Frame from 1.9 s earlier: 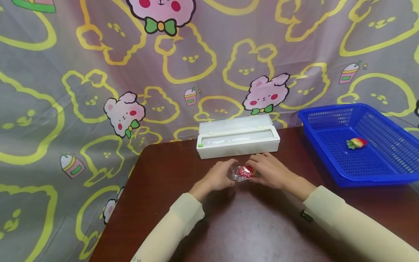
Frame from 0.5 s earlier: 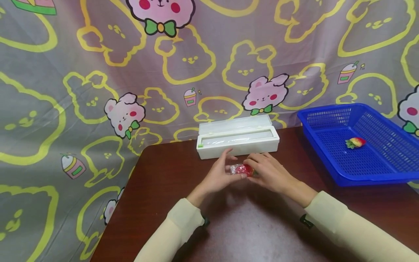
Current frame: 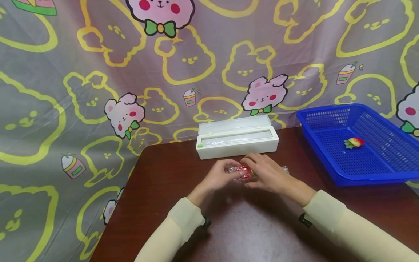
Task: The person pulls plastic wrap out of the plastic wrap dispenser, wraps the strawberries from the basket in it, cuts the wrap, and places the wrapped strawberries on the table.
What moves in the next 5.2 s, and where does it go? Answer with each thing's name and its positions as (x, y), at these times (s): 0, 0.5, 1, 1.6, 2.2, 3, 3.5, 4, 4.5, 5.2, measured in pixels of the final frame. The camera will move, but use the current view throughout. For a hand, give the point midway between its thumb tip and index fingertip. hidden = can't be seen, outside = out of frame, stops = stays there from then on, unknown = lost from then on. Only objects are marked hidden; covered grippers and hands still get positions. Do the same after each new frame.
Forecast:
right hand: (243, 175) (247, 178) (247, 178) (247, 180) (250, 169) (247, 177) (247, 177) (253, 183) (250, 179) (246, 181)

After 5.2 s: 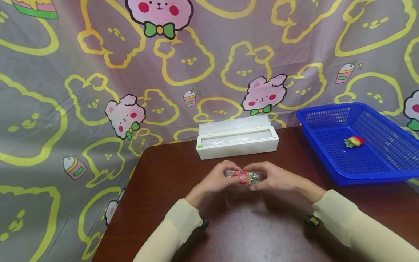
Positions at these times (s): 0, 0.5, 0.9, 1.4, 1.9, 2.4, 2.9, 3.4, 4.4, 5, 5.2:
strawberry wrapped in clear plastic: (245, 178) (246, 179) (246, 182) (247, 183) (250, 181) (248, 182) (245, 187) (246, 169) (215, 171) (185, 175) (184, 176)
left hand: (243, 175) (245, 181) (247, 183) (247, 185) (245, 182) (243, 183) (241, 181) (243, 177) (217, 174) (185, 177) (184, 178)
right hand: (245, 180) (245, 183) (244, 185) (245, 186) (249, 185) (247, 185) (246, 186) (249, 171) (243, 175) (252, 175) (253, 176)

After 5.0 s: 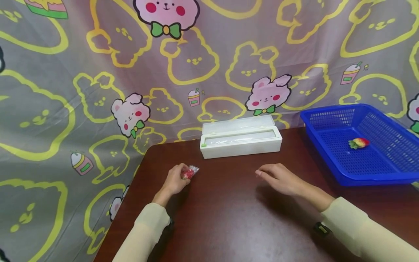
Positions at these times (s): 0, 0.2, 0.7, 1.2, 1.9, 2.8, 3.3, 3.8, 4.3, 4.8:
left hand: (189, 176) (187, 177) (189, 174) (210, 153) (221, 148) (217, 142) (215, 142) (213, 139) (211, 141) (210, 141)
right hand: (256, 174) (256, 175) (258, 175) (263, 147) (261, 140) (264, 135) (267, 135) (269, 133) (272, 134) (274, 134)

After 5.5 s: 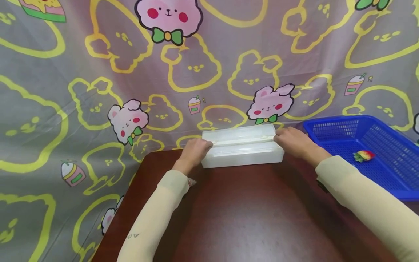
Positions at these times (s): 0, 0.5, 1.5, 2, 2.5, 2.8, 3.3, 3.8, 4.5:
sheet of clear plastic wrap: (243, 146) (244, 147) (245, 149) (245, 151) (245, 152) (245, 154) (246, 158) (249, 168) (249, 173)
left hand: (207, 149) (206, 152) (203, 159) (203, 163) (202, 166) (202, 169) (205, 174) (207, 187) (206, 195)
right hand: (281, 143) (284, 143) (291, 145) (293, 148) (295, 152) (296, 156) (300, 159) (303, 177) (308, 187)

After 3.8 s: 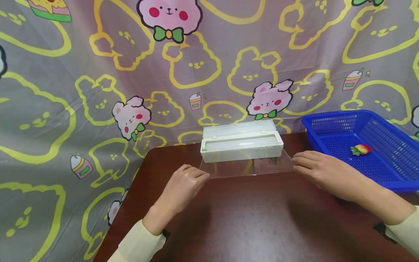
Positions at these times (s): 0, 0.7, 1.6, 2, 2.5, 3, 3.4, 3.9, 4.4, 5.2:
sheet of clear plastic wrap: (247, 161) (247, 165) (247, 177) (247, 180) (248, 178) (248, 179) (248, 180) stops
left hand: (207, 179) (207, 186) (211, 203) (212, 212) (214, 214) (215, 215) (218, 218) (218, 221) (218, 219) (212, 205)
right hand: (298, 169) (303, 178) (296, 198) (293, 205) (294, 208) (291, 208) (290, 208) (294, 211) (291, 208) (285, 196)

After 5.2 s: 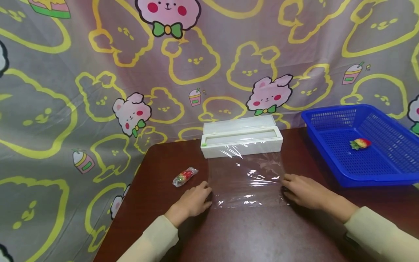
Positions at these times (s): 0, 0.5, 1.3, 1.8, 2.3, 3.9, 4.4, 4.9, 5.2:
red and yellow strawberry with green leaves: (360, 144) (360, 144) (360, 144) (360, 144) (360, 144) hidden hidden hidden (312, 129)
left hand: (212, 200) (222, 186) (224, 180) (224, 178) (227, 151) (226, 145) (226, 145) (228, 145) (231, 149)
right hand: (284, 191) (272, 181) (270, 172) (269, 170) (265, 161) unknown

